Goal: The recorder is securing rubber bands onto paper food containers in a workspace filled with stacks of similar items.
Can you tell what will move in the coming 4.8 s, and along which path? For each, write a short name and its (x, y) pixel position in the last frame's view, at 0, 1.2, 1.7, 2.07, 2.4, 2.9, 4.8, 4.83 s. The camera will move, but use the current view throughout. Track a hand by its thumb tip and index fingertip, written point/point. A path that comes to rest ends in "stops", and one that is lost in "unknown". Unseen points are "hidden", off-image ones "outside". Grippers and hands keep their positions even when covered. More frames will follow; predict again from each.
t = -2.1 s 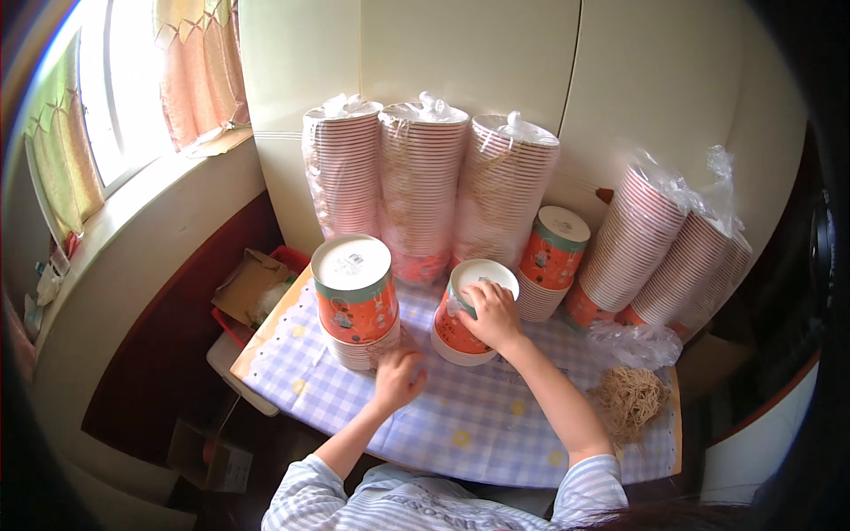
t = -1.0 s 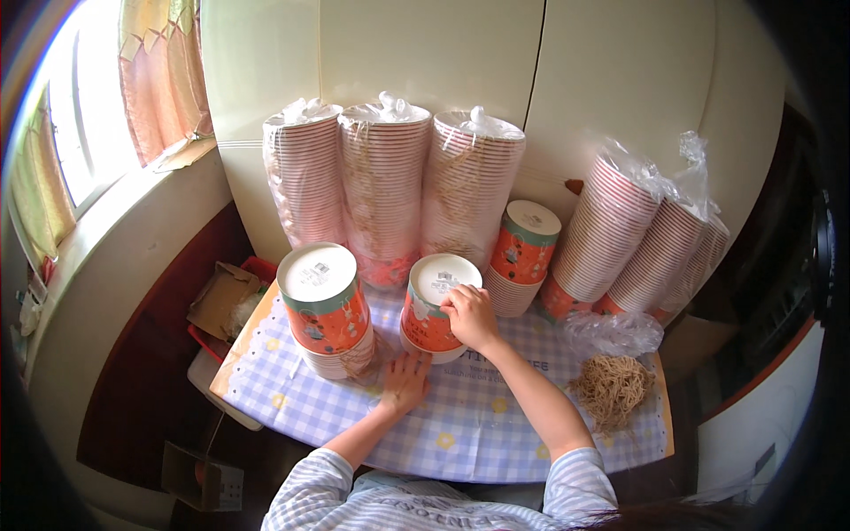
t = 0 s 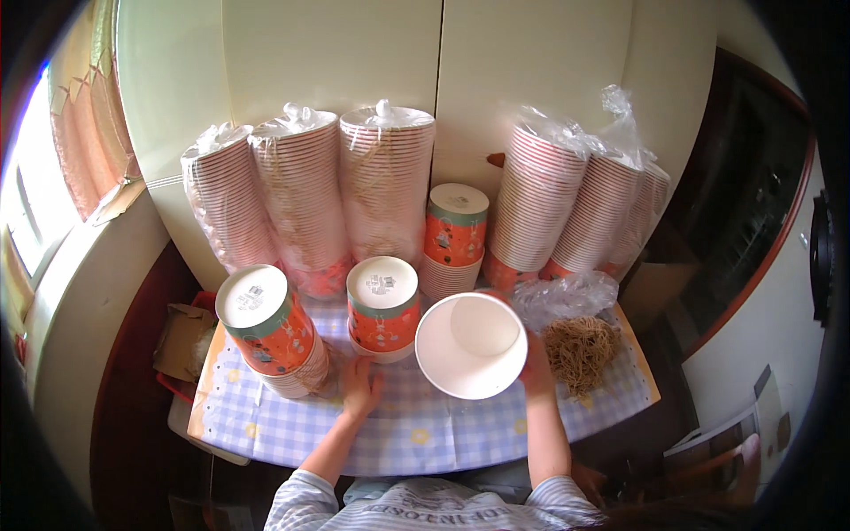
orange paper bucket: (471, 344) (450, 342) (455, 339) (457, 340) (459, 339) (456, 338) (472, 332) (472, 332)
piece of tan twine: hidden hidden hidden hidden (536, 332) (510, 334) (467, 372) (467, 372)
left hand: (378, 376)/(370, 359) (436, 402)/(436, 377) (440, 398)/(442, 377) (442, 400)/(445, 379) (444, 401)/(447, 379) (443, 399)/(445, 378) (458, 377)/(454, 368) (458, 376)/(454, 367)
right hand: (521, 323)/(506, 320) (489, 352)/(491, 344) (542, 351)/(541, 340) (544, 350)/(541, 344) (544, 334)/(545, 331) (519, 336)/(525, 328) (471, 374)/(474, 376) (471, 374)/(474, 376)

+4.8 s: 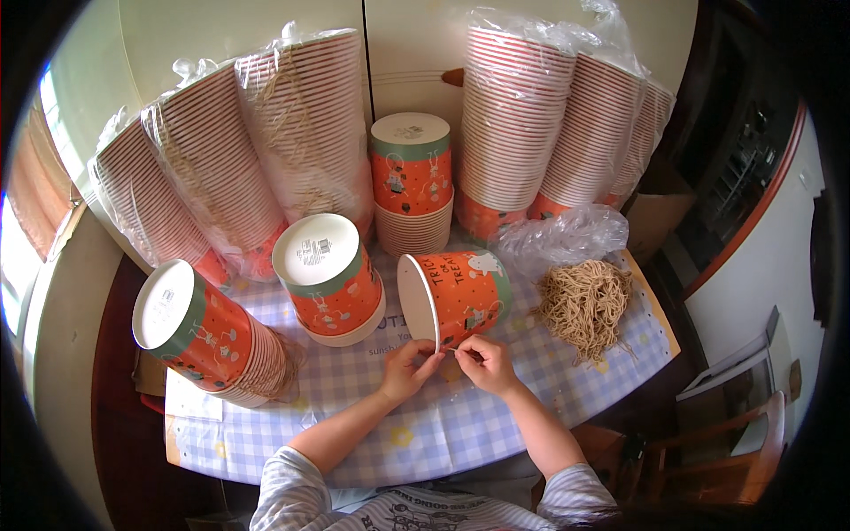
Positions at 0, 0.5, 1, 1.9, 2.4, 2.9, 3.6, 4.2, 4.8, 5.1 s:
orange paper bucket: (452, 297) (448, 299) (442, 298) (407, 335) (381, 343) stops
piece of tan twine: (452, 350) (452, 352) (455, 358) (462, 382) (443, 361) (461, 354) (444, 344) (430, 352) (431, 357) (426, 362)
left hand: (441, 356)/(435, 344) (440, 356)/(446, 345) (446, 360)/(447, 352) (447, 389)/(450, 384) (436, 355)/(439, 356) (447, 354)/(453, 349) (434, 357)/(435, 350) (424, 354)/(424, 352) stops
right hand: (457, 353)/(461, 355) (454, 354)/(459, 354) (455, 356)/(461, 354) (459, 361)/(460, 388) (450, 365)/(460, 357) (466, 356)/(474, 348) (462, 332)/(452, 334) (442, 348)/(442, 343) (444, 354)/(447, 351) (432, 379)/(439, 376)

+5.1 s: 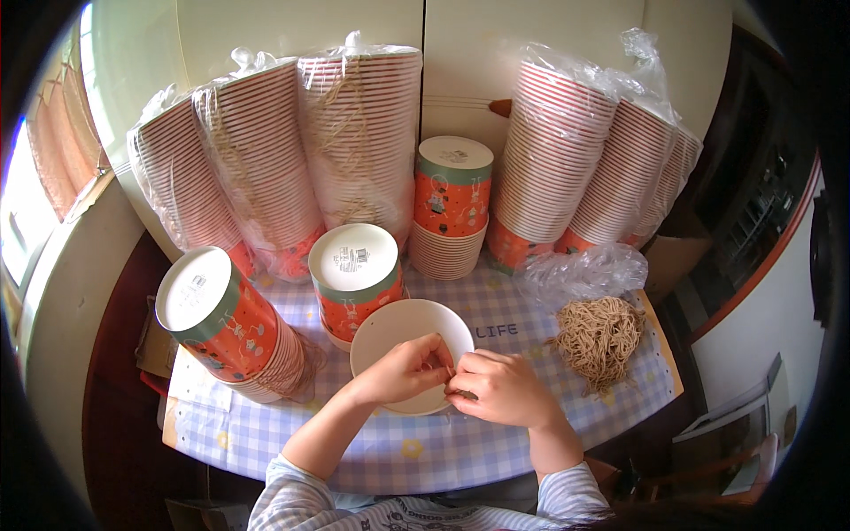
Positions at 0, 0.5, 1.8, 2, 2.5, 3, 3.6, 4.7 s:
right hand: (453, 394)/(461, 391) (455, 381)/(467, 355) (465, 367)/(469, 350) (464, 370)/(466, 351) (460, 374)/(463, 354) (465, 375)/(465, 358) (462, 371)/(467, 354) (467, 374)/(459, 359)

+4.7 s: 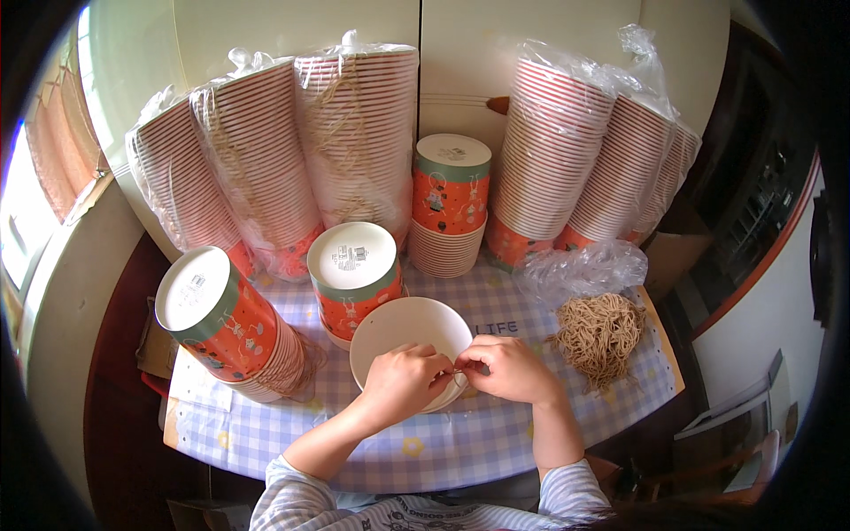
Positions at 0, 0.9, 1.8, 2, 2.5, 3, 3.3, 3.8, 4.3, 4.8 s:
left hand: (446, 377)/(444, 373) (449, 373)/(448, 367) (448, 377)/(451, 366) (450, 378)/(452, 369) (451, 376)/(453, 367) (451, 377)/(454, 367) (450, 380)/(455, 372) (451, 381)/(454, 375) (460, 388)/(462, 377) (455, 378)/(453, 372)

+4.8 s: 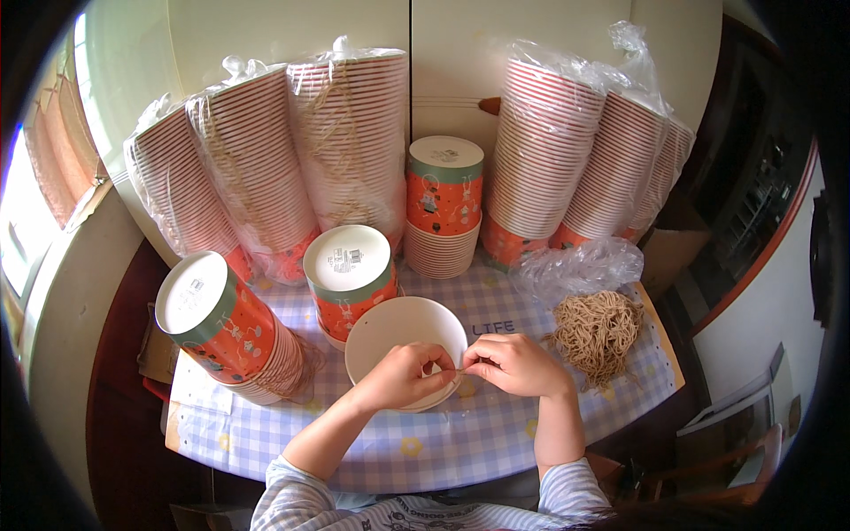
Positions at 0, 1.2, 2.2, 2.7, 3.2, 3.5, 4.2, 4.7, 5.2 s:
orange paper bucket: (406, 352) (406, 350) (408, 348) (434, 346) (473, 312) (463, 301) stops
piece of tan twine: (458, 370) (461, 373) (459, 368) (486, 355) (502, 369) (485, 377) (468, 356) stops
left hand: (451, 377)/(449, 371) (452, 374)/(452, 368) (449, 364)/(447, 361) (461, 395)/(456, 356) (430, 347)/(435, 336) (424, 331)/(430, 319) (455, 360)/(452, 353) (457, 379)/(467, 378) (455, 383)/(464, 391)
right hand: (468, 369)/(469, 363) (469, 374)/(467, 366) (470, 375)/(471, 368) (487, 342)/(492, 338) (503, 359)/(509, 353) (485, 357)/(490, 353) (469, 377)/(472, 372) (462, 391)/(466, 384) (458, 371)/(453, 372)

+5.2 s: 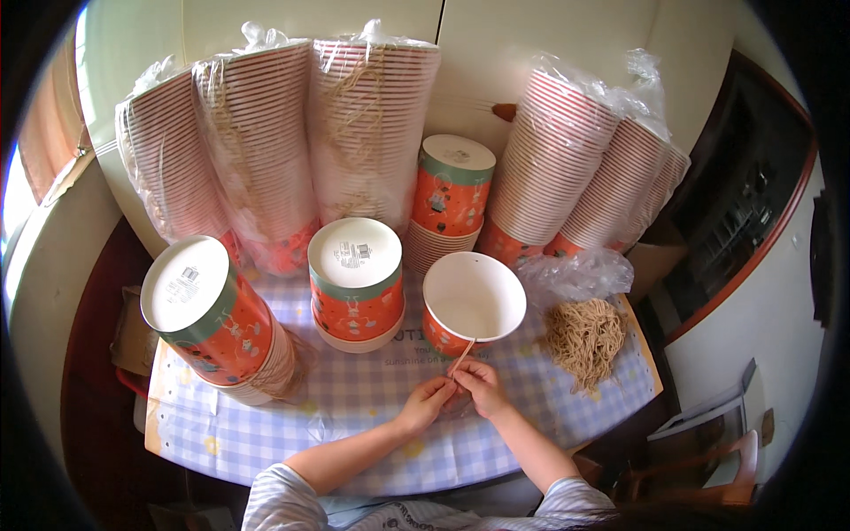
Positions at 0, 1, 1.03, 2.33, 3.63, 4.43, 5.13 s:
orange paper bucket: (471, 304) (471, 304) (471, 304) (471, 302) (535, 347) (532, 351) (530, 354)
piece of tan twine: (461, 361) (474, 377) (473, 377) (492, 383) (450, 359) (486, 394) (519, 362)
left hand: (452, 383)/(460, 391) (470, 415)/(471, 414) (471, 415)/(471, 414) (479, 425)/(476, 422) (411, 339)/(415, 320) (441, 385)/(450, 367) (466, 344)/(471, 337)
right hand: (457, 371)/(450, 373) (477, 352)/(473, 352) (477, 352)/(472, 352) (496, 353)/(497, 346) (586, 347)/(582, 350) (526, 420)/(526, 407) (533, 332)/(534, 333)

